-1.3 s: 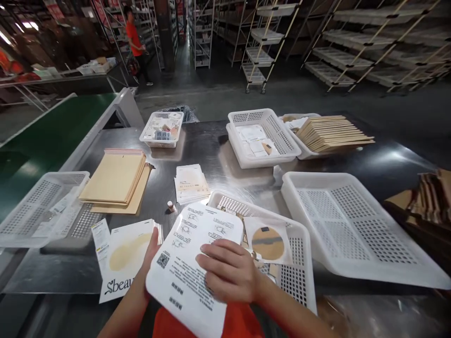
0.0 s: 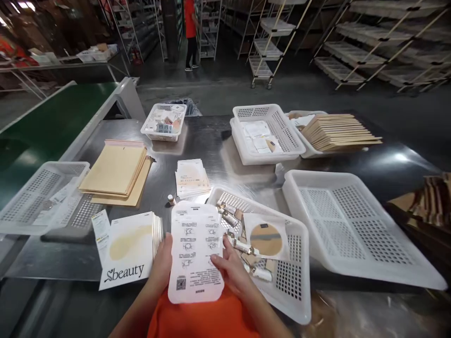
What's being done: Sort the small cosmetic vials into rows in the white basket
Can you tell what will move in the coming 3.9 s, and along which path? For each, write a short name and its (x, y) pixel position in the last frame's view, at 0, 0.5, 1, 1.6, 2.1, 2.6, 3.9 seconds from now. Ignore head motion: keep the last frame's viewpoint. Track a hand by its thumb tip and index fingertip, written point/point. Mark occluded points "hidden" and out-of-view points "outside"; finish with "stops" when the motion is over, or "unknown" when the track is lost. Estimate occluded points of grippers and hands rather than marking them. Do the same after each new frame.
stack of white rounded mask pouches: (196, 252) (195, 248) (195, 246) (197, 240) (209, 243) (203, 242) (201, 245)
left hand: (175, 233)/(181, 231) (173, 235)/(175, 229) (176, 237)/(173, 232) (176, 239)/(170, 233) (175, 239)/(166, 233) unknown
right hand: (211, 254)/(212, 235) (216, 254)/(217, 236) (218, 253)/(219, 237) (222, 250)/(223, 233) (241, 241)/(237, 239) (232, 245)/(231, 225) (232, 244)/(230, 240)

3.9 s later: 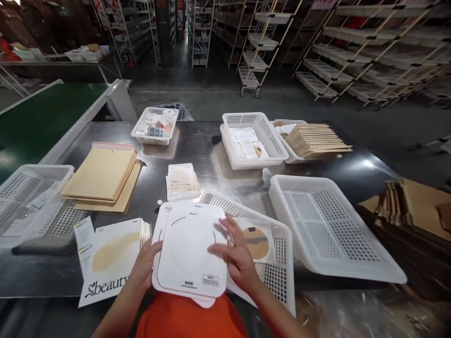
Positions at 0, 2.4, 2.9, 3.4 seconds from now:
stack of white rounded mask pouches: (190, 251) (143, 263) (140, 268) hidden
sachet with round tan patch: (256, 242) (254, 168) (175, 171) (175, 171)
left hand: (168, 239)/(168, 233) (130, 257)/(134, 250) (124, 261)/(124, 253) unknown
right hand: (221, 249)/(218, 245) (259, 178)/(257, 173) (166, 220)/(169, 210) (242, 288)/(232, 281)

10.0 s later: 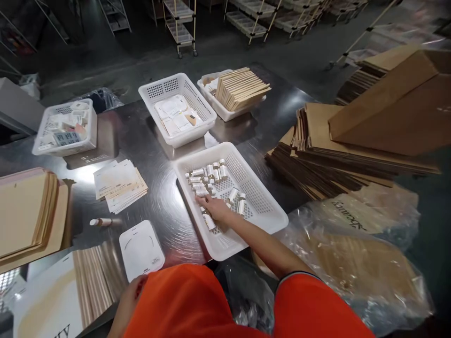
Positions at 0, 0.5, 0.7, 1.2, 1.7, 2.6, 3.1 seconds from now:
bunch of small brown packets: (221, 217) (224, 224) (223, 225) (222, 223) (222, 222) (196, 216) (170, 228)
right hand: (210, 212)/(197, 199) (227, 228)/(217, 213) (227, 234)/(217, 212) (226, 231)/(218, 213) (225, 233)/(218, 207) (192, 213)/(188, 203) (167, 223)/(168, 225)

